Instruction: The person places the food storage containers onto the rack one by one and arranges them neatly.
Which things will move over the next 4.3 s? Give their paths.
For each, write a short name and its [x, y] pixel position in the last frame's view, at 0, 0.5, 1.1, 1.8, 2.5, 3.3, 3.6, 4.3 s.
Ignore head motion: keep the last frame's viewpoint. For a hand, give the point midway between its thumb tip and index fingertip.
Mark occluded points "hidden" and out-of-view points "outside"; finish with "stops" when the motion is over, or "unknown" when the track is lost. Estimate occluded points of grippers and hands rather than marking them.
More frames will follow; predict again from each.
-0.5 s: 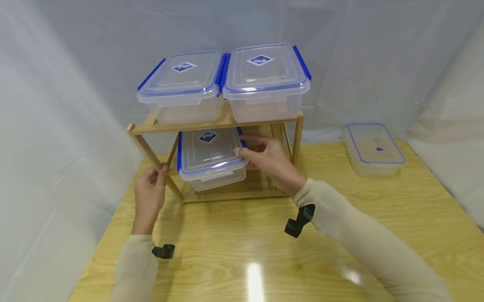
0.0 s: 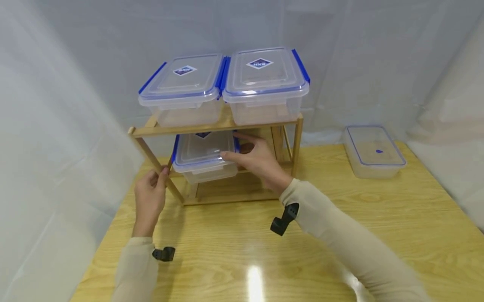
right hand: [223, 143] [218, 140] [224, 154] [266, 185] [338, 165] [386, 157] [386, 154] [382, 154]

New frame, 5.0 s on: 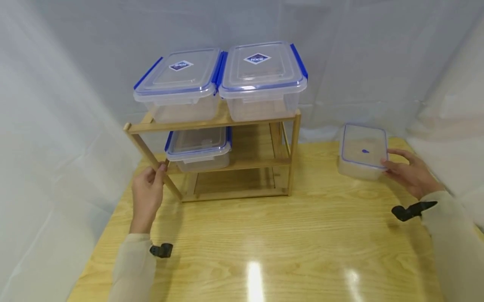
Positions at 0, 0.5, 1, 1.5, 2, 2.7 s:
clear food container with thin blue rim and blue valve: [363, 151] [358, 156] [360, 162] [361, 173] [347, 190] [321, 209]
right hand: [374, 156] [367, 162] [372, 170] [379, 188] [369, 205] [350, 220]

